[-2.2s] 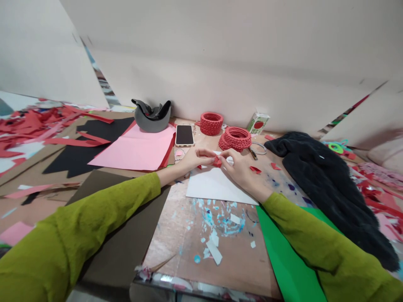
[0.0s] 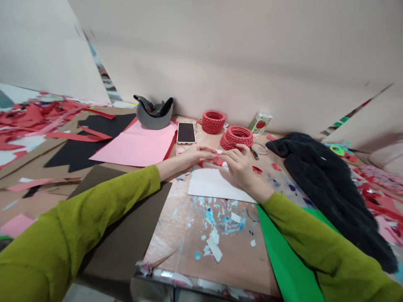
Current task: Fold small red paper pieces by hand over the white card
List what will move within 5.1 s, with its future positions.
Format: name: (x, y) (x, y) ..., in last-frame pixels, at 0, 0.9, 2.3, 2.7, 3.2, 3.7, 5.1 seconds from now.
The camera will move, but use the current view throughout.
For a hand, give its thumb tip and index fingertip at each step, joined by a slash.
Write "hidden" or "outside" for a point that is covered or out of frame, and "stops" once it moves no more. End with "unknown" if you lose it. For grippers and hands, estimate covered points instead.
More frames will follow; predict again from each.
left hand: (216, 158)/(218, 153) (216, 158)/(218, 154) (219, 162)/(217, 156) (218, 159)/(219, 156) (208, 147)/(209, 145) (210, 151)/(213, 147) (220, 157)/(219, 154)

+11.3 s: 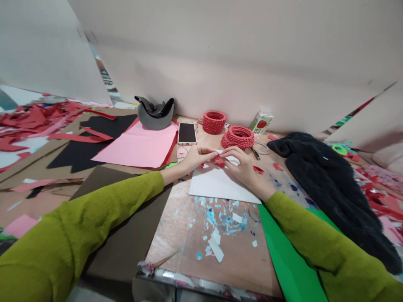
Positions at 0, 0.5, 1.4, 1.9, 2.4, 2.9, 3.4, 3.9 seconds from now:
left hand: (218, 155)/(219, 156) (219, 157)/(221, 158) (223, 162)/(222, 162) (218, 155)/(218, 157) stops

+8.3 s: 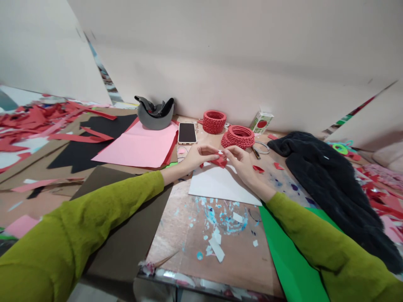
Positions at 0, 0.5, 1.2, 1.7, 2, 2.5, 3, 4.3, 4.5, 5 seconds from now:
right hand: (225, 152)/(224, 155) (220, 157)/(224, 166) (222, 154)/(223, 157) (224, 153)/(221, 156) (223, 153)/(221, 157) (223, 153)/(224, 159) (223, 156)/(221, 156) (225, 157)/(224, 157) (222, 159)/(223, 160) (222, 158)/(223, 161)

